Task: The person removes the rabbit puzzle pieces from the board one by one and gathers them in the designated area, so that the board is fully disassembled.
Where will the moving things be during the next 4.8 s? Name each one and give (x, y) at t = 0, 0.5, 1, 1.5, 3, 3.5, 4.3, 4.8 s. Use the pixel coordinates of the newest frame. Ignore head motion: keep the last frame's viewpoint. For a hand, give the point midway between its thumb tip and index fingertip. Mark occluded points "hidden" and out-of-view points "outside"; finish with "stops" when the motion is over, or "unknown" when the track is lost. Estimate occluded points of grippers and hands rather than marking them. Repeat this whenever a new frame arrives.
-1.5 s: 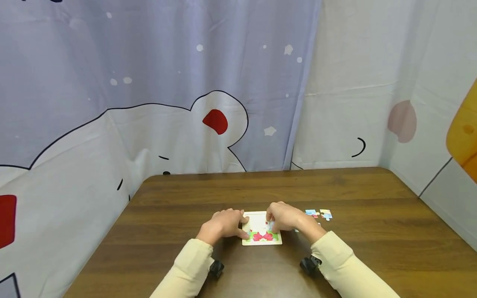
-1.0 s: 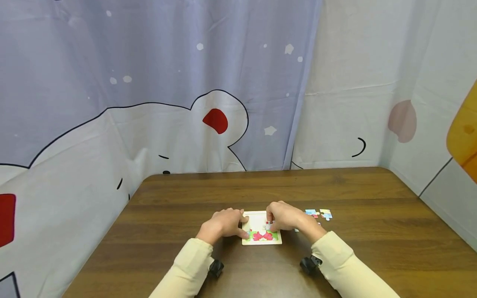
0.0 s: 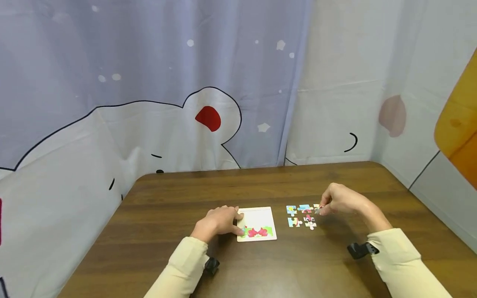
white and pale blue puzzle piece: (319, 210) (325, 220) stops
mostly green corner puzzle piece: (245, 233) (245, 233) (245, 233) (245, 233) (245, 230) (246, 226) (287, 228) (298, 237)
right hand: (317, 213) (321, 218) (320, 220) (320, 219) (245, 230) (246, 222) (282, 223) (294, 231)

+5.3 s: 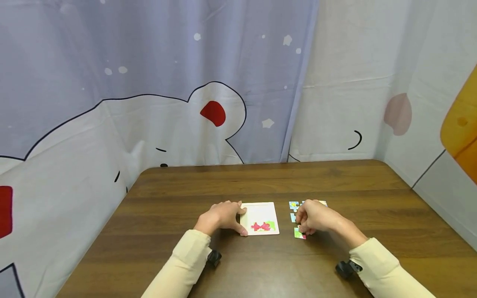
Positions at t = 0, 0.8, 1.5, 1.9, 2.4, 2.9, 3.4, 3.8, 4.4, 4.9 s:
red-pink edge puzzle piece: (260, 227) (260, 227) (260, 227) (260, 227) (256, 227) (256, 226) (256, 225) (256, 223) (260, 217) (265, 209)
right hand: (296, 226) (294, 228) (290, 221) (259, 221) (252, 227) (253, 227) (253, 226) (253, 226) (255, 220) (258, 214)

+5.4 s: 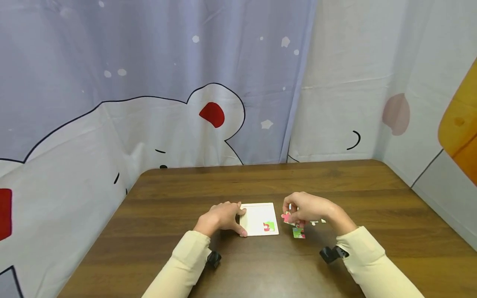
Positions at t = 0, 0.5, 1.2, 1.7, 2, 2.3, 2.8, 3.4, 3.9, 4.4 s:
red-pink edge puzzle piece: (287, 218) (317, 230) (313, 233) stops
green and red corner puzzle piece: (269, 226) (269, 226) (269, 226) (269, 226) (269, 226) (269, 227) (269, 224) (267, 220) (308, 211) (333, 228)
right hand: (284, 218) (313, 224) (313, 230) (301, 220) (273, 219) (271, 227) (268, 225) (266, 214) (304, 209) (327, 225)

